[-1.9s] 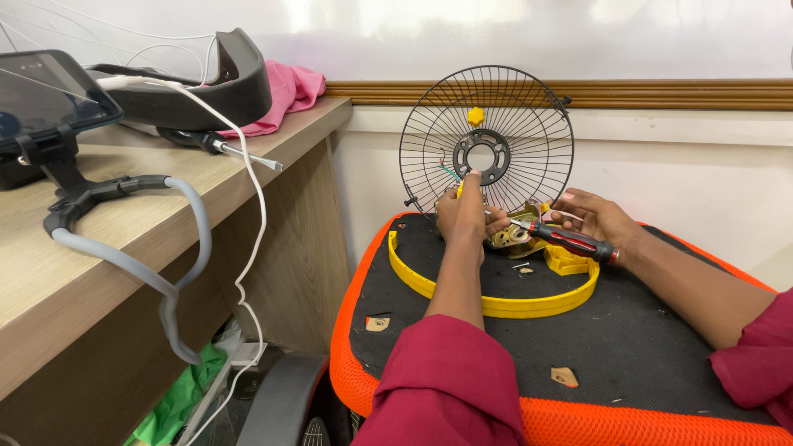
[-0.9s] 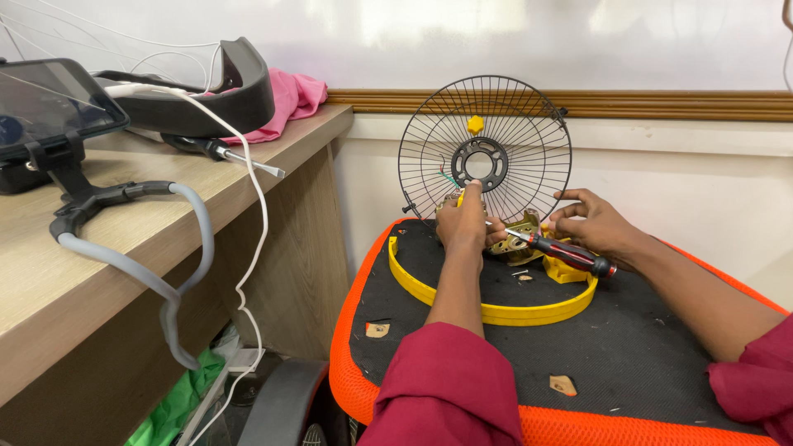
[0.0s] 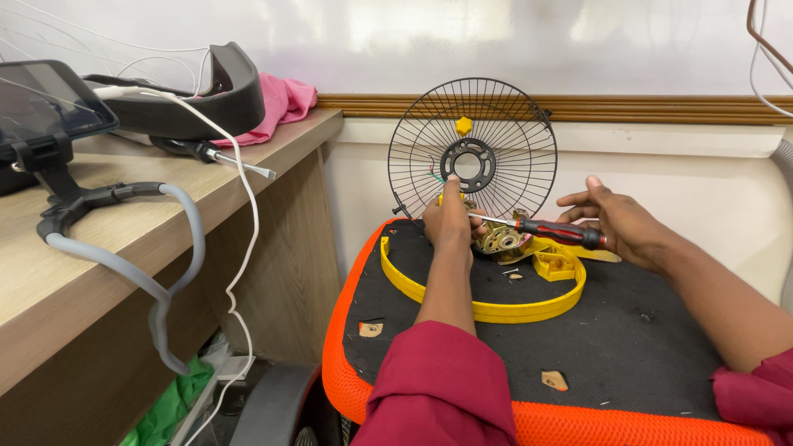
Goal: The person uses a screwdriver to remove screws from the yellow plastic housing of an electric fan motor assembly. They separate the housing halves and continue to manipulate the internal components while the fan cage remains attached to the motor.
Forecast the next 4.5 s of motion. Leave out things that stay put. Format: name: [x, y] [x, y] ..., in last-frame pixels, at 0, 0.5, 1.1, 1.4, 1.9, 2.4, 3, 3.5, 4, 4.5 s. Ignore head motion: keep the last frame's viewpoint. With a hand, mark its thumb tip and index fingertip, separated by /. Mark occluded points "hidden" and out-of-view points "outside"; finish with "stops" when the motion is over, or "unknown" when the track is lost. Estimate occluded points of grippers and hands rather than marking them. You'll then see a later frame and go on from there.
red and black screwdriver: [543, 228] [537, 207] [544, 209] [548, 206] [545, 211] [545, 212] [548, 213] [548, 211] [547, 205] [549, 213]
small yellow plastic housing with holes: [446, 199] [448, 196] [458, 195] [462, 197] [464, 196] [465, 196] [469, 196] stops
left hand: [452, 178]/[465, 199] [449, 177]/[461, 196] [466, 177]/[472, 207] [473, 178]/[460, 205] [473, 175]/[456, 204] [476, 175]/[463, 205] [480, 176]/[465, 203] [479, 175]/[465, 202] [477, 176]/[465, 206] [483, 177]/[469, 206]
right hand: [593, 180]/[561, 208] [571, 196]/[570, 208] [583, 190]/[582, 204] [584, 197]/[584, 200] [582, 196]/[582, 205] [585, 195]/[583, 216] [588, 200]/[585, 216] [585, 197]/[581, 213] [585, 192]/[586, 204] [594, 191]/[585, 209]

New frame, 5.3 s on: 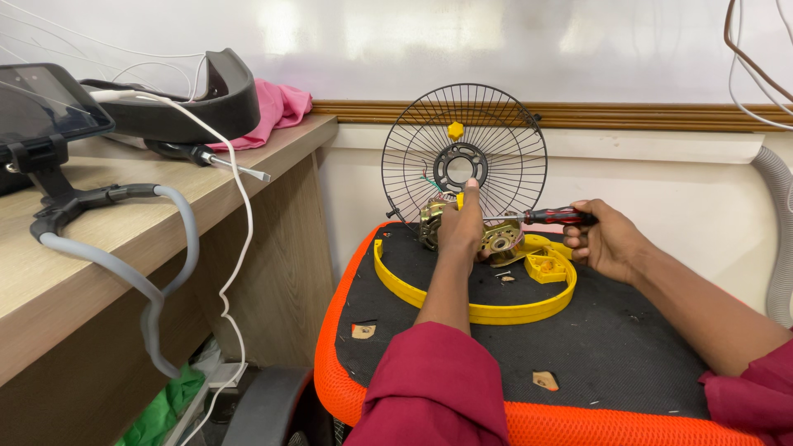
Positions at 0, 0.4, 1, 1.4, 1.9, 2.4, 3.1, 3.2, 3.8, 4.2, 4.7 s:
red and black screwdriver: [539, 217] [538, 210] [578, 216] [600, 193] [592, 199] [565, 209] [551, 197] [547, 196] [545, 197] [546, 196] [552, 196]
small yellow plastic housing with holes: [461, 201] [456, 202] [501, 230] [490, 204] [476, 203] [476, 204] [478, 206] [477, 207] [466, 209] [467, 209] [475, 205]
left hand: [472, 179]/[461, 206] [468, 182]/[455, 207] [485, 193]/[508, 233] [465, 175]/[510, 196] [456, 184]/[487, 196] [447, 196]/[488, 197] [452, 190]/[488, 203] [451, 190]/[486, 204] [437, 202]/[475, 205] [444, 194]/[481, 208] [460, 187]/[482, 214]
right hand: [578, 205]/[572, 219] [580, 196]/[577, 201] [628, 182]/[625, 191] [660, 186]/[661, 201] [634, 195]/[635, 212] [616, 189]/[617, 204] [603, 178]/[601, 191] [600, 177]/[597, 190] [593, 177]/[593, 186] [596, 175]/[600, 183] [606, 176]/[607, 184]

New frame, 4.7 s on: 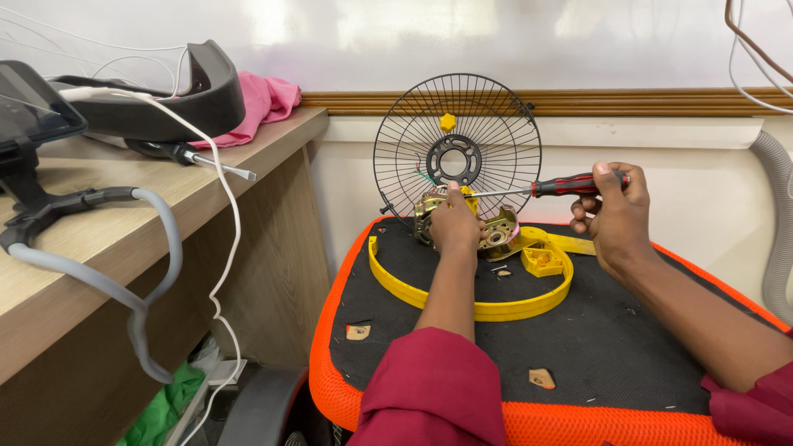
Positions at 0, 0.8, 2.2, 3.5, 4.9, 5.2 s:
red and black screwdriver: [546, 188] [539, 189] [510, 206] [505, 219] [518, 216] [516, 221]
small yellow plastic housing with holes: [468, 199] [459, 183] [438, 187] [444, 183] [452, 188] [458, 185]
left hand: [452, 181]/[476, 208] [446, 173]/[452, 185] [428, 177]/[438, 198] [433, 173]/[446, 191] [446, 170]/[451, 189] [455, 170]/[455, 185]
right hand: [601, 166]/[603, 174] [589, 176]/[581, 180] [545, 216]/[535, 206] [527, 216]/[523, 246] [531, 231]/[528, 218] [526, 239]/[525, 231]

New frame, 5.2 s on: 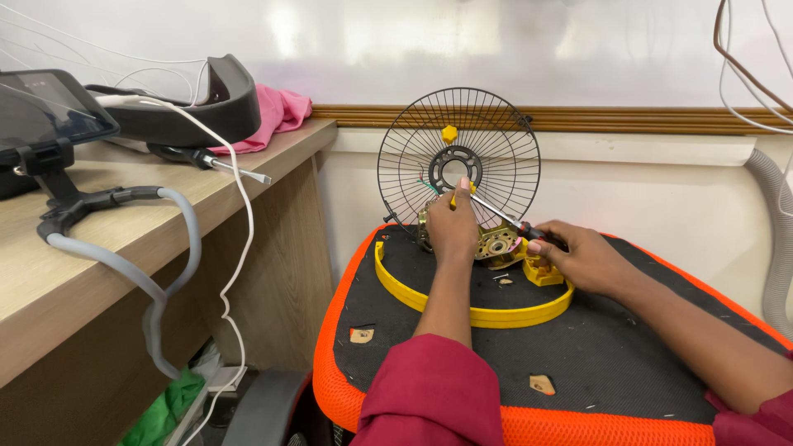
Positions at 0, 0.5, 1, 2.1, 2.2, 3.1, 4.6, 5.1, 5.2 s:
red and black screwdriver: [522, 228] [521, 227] [520, 234] [498, 228] [497, 229] hidden [541, 224] [542, 221] [553, 209]
small yellow plastic housing with holes: [466, 192] [467, 194] [473, 203] [477, 208] [477, 211] [492, 219] [485, 224] stops
brass motor end cover: [498, 243] [498, 243] [498, 243] [498, 243] [498, 243] [498, 243] [498, 243] [498, 243] [512, 253]
left hand: [463, 177]/[463, 192] [469, 181]/[472, 194] [478, 187]/[471, 196] [468, 198]/[465, 204] [466, 198]/[465, 205] [499, 220]/[492, 219] [475, 213]/[474, 219] [459, 214]/[462, 220] [457, 212]/[475, 221]
right hand: [531, 246]/[530, 239] [523, 245]/[530, 238] [528, 252]/[540, 240] [505, 233]/[507, 231] [505, 234]/[508, 234] [507, 230]/[502, 243] [519, 228]/[521, 232] [516, 235]/[526, 210] [530, 221]/[545, 197]

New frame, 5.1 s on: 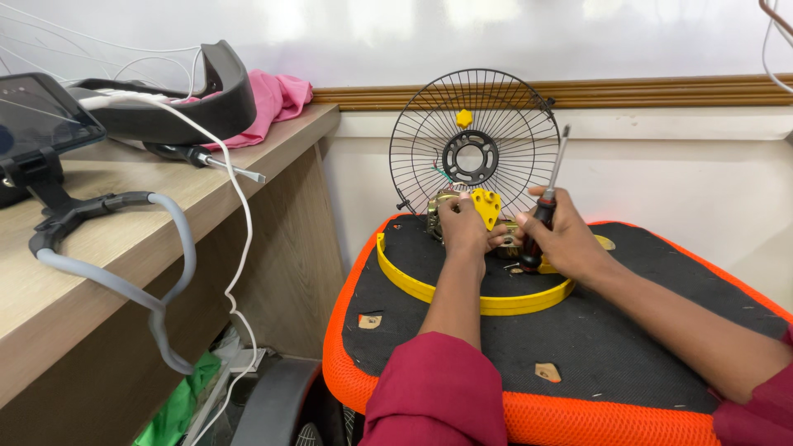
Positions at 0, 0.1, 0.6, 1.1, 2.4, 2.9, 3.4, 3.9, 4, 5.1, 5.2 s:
red and black screwdriver: [546, 202] [558, 189] [561, 194] [543, 189] [548, 183] [548, 177] [544, 186] [544, 185] [542, 185] [524, 223] [524, 228]
small yellow plastic housing with holes: [487, 207] [487, 207] [475, 193] [482, 204] [489, 203] [488, 205] [495, 210] [494, 211] [492, 210] [462, 195] [458, 193]
left hand: [462, 197]/[467, 202] [461, 195]/[480, 203] [469, 185]/[471, 193] [469, 196]/[483, 208] [487, 196]/[487, 203] [477, 195]/[484, 206] [485, 199]/[491, 209] [476, 198]/[487, 211] [472, 195]/[490, 210] [452, 182]/[459, 190] [455, 186]/[457, 193]
right hand: [520, 216]/[531, 191] [534, 202]/[551, 178] [547, 216]/[565, 187] [526, 211]/[542, 172] [543, 211]/[549, 174] [540, 203]/[547, 164] [541, 210]/[545, 175] [543, 211]/[545, 178] [541, 212]/[543, 180] [527, 240]/[520, 217] [527, 243]/[519, 221]

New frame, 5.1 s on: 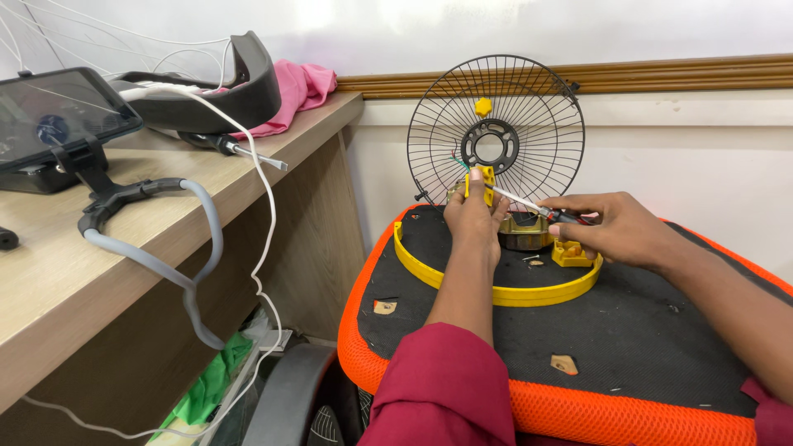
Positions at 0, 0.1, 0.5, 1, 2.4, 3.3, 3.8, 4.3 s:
red and black screwdriver: [546, 213] [546, 218] [549, 213] [549, 214] [570, 190] [569, 195] [554, 192] [561, 191]
left hand: [473, 171]/[481, 179] [476, 175]/[479, 183] [487, 175]/[486, 182] [492, 177]/[490, 189] [493, 174]/[484, 190] [489, 176]/[481, 189] stops
right hand: [548, 230]/[542, 207] [549, 233]/[541, 211] [553, 229]/[545, 206] [551, 229]/[546, 206] [619, 167]/[605, 196] [613, 174]/[599, 199] [606, 178]/[600, 201] [605, 178]/[602, 190]

